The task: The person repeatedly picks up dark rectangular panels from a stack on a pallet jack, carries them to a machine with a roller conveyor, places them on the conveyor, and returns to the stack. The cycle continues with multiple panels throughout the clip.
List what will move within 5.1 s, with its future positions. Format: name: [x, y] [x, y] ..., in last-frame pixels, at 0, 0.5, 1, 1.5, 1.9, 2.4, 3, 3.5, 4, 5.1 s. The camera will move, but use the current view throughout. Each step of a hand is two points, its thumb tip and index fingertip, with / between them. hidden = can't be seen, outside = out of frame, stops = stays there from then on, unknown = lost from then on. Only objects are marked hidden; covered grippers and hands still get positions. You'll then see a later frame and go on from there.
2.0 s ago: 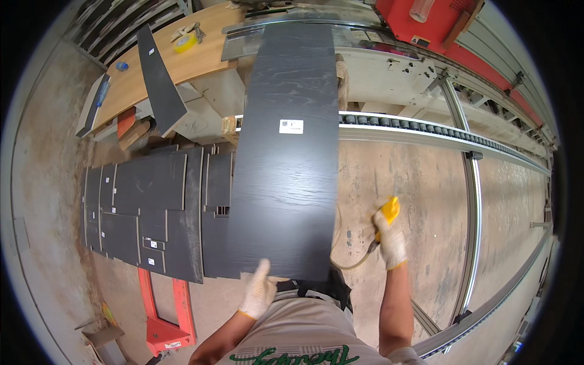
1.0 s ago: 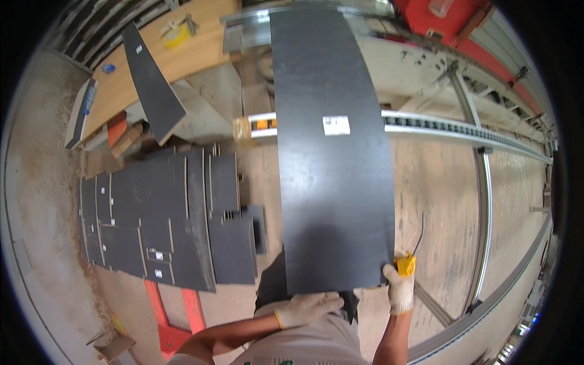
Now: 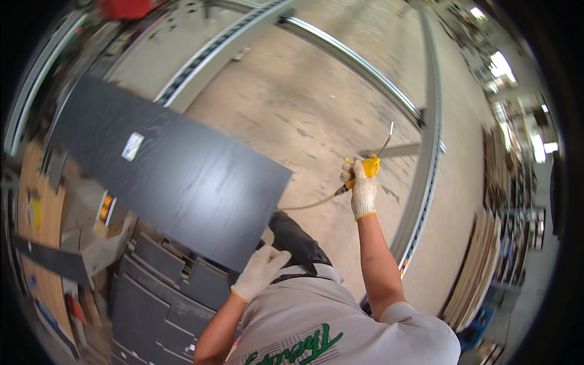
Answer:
large dark wood-grain panel: [164, 164] [169, 167] [166, 168] [157, 164] [160, 158] [160, 164] [161, 167] [159, 166] [148, 175] outside
yellow air blow gun: [370, 167] [444, 228] [442, 225] [426, 226] [430, 228] stops
left hand: [286, 253]/[280, 259] [288, 263]/[278, 268] [287, 269]/[277, 271] [279, 272]/[273, 266] [239, 270]/[237, 281] [252, 323]/[254, 332] [243, 313]/[245, 325] [240, 309]/[243, 322] [244, 310]/[247, 321] outside
right hand: [357, 160]/[354, 160] [443, 217]/[432, 219] [437, 217]/[433, 219] [445, 216]/[460, 225] [350, 156]/[367, 127] [268, 172]/[266, 142] [270, 159]/[270, 135] [267, 150]/[266, 127] [252, 166]/[248, 142] outside

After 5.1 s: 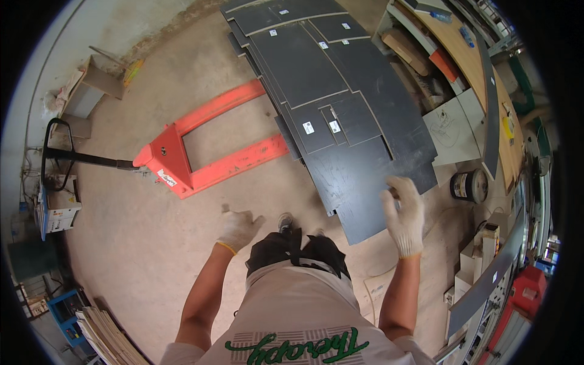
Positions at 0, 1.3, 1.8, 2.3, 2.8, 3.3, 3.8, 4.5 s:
long narrow dark strip: hidden outside outside outside [285, 14] [291, 40] [284, 27] [316, 37]
long narrow dark strip: [327, 50] [327, 50] [327, 50] [327, 50] [327, 50] [327, 50] [325, 55] [343, 73]
left hand: [263, 219]/[248, 227] [238, 51]/[229, 55] [233, 19]/[228, 17] [234, 22]/[229, 21] [250, 52]/[248, 57] [265, 72]/[265, 76] [264, 62]/[265, 68] [278, 69]/[278, 76]
right hand: [388, 192]/[390, 182] [317, 129]/[332, 131] [274, 72]/[287, 67] [261, 62]/[273, 68] [271, 56]/[269, 68] [336, 107]/[343, 104] [353, 103]/[356, 96] [369, 124]/[376, 120]

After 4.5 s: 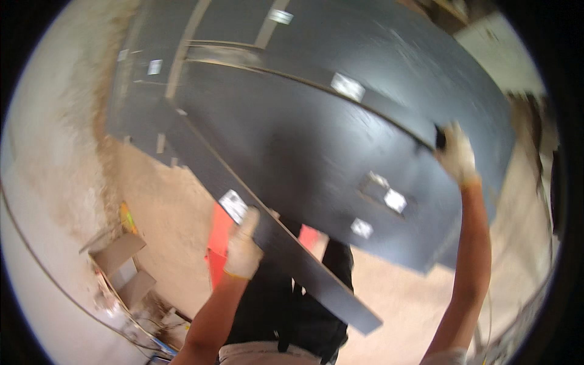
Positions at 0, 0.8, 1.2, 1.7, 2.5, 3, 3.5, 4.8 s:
long narrow dark strip: [255, 222] [340, 315] [327, 342] outside hidden hidden hidden hidden
long narrow dark strip: [342, 85] [296, 227] [299, 249] [367, 301] hidden hidden hidden hidden
small dark rectangular piece: [388, 195] [389, 203] [396, 237] [366, 362] hidden hidden hidden hidden
left hand: [252, 210]/[262, 208] [288, 240]/[298, 228] [296, 271]/[306, 266] [348, 347]/[376, 331] unknown
right hand: [439, 149]/[442, 130] [401, 222]/[407, 204] [404, 251]/[408, 241] outside unknown

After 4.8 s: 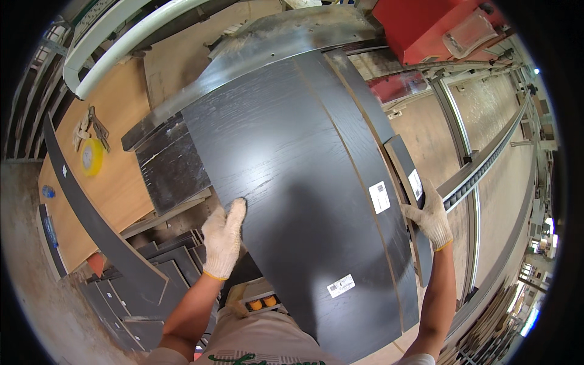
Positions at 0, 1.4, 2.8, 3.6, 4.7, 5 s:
large dark wood-grain panel: [297, 201] [285, 193] [297, 189] [347, 168] [463, 126] [477, 121]
long narrow dark strip: [376, 187] [375, 193] [384, 195] [417, 179] [460, 137] [462, 131]
long narrow dark strip: [397, 182] [397, 174] [403, 172] [431, 158] [464, 119] [476, 113]
small dark rectangular piece: [407, 173] [380, 101] [386, 102] [417, 98] [447, 81] [451, 79]
left hand: [240, 201]/[239, 213] [238, 209]/[244, 208] [247, 208]/[255, 209] [291, 189]/[292, 194] [401, 112]/[396, 131] [414, 103]/[407, 126]
right hand: [403, 209]/[414, 177] [378, 123]/[376, 117] [383, 124]/[388, 120] [410, 116]/[412, 116] [442, 91]/[442, 97] [448, 86]/[458, 89]

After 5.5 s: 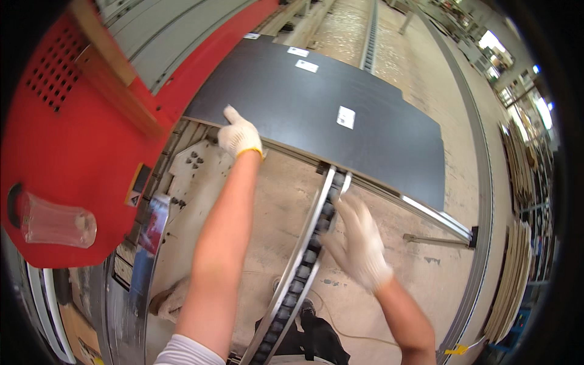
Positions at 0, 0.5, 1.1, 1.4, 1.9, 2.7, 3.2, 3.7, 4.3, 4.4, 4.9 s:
large dark wood-grain panel: [324, 114] [334, 72] [469, 165] hidden hidden hidden hidden hidden hidden hidden hidden
yellow air blow gun: [458, 349] [458, 349] [378, 358] [349, 356] outside outside outside outside outside outside outside
left hand: [226, 106]/[238, 131] [226, 80]/[226, 97] [335, 346]/[331, 353] [312, 337]/[310, 334] outside/[273, 363] outside/[222, 364] [227, 362]/[236, 353] [242, 355]/[252, 349] outside outside outside
right hand: [331, 239]/[341, 204] [424, 320]/[434, 314] [421, 304]/[428, 293] [347, 306]/[342, 293] [261, 356]/[260, 344] [218, 360]/[221, 355] outside/[218, 361] [228, 363]/[230, 358] outside outside outside

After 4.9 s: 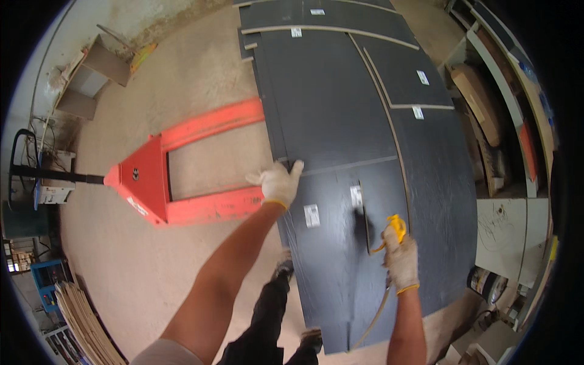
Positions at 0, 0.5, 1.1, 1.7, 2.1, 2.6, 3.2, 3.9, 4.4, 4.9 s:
yellow air blow gun: [396, 228] [386, 150] [374, 154] [377, 230] [383, 259] [271, 154] [318, 70] [359, 67] [352, 282] [303, 325]
medium dark rectangular panel: [324, 96] [314, 97] [311, 104] [314, 143] [329, 145] stops
dark rectangular panel: [321, 15] [321, 15] [321, 15] [321, 15] [321, 15] [324, 43] [320, 32] [342, 38] [367, 194] [377, 224]
left hand: [299, 162]/[280, 171] [296, 159]/[281, 178] [278, 157]/[264, 176] [282, 232]/[272, 240] [235, 232]/[225, 242] [252, 72]/[242, 71] [242, 40]/[240, 52] [226, 53]/[247, 47] [237, 204]/[246, 201] [247, 95]/[243, 104]
right hand: [389, 225]/[385, 242] [376, 149]/[380, 159] [367, 153]/[372, 162] [368, 228]/[375, 228] [370, 257]/[360, 267] [269, 145]/[257, 162] [324, 61]/[320, 69] [339, 55]/[356, 65] [341, 263]/[354, 267] [296, 310]/[299, 313]

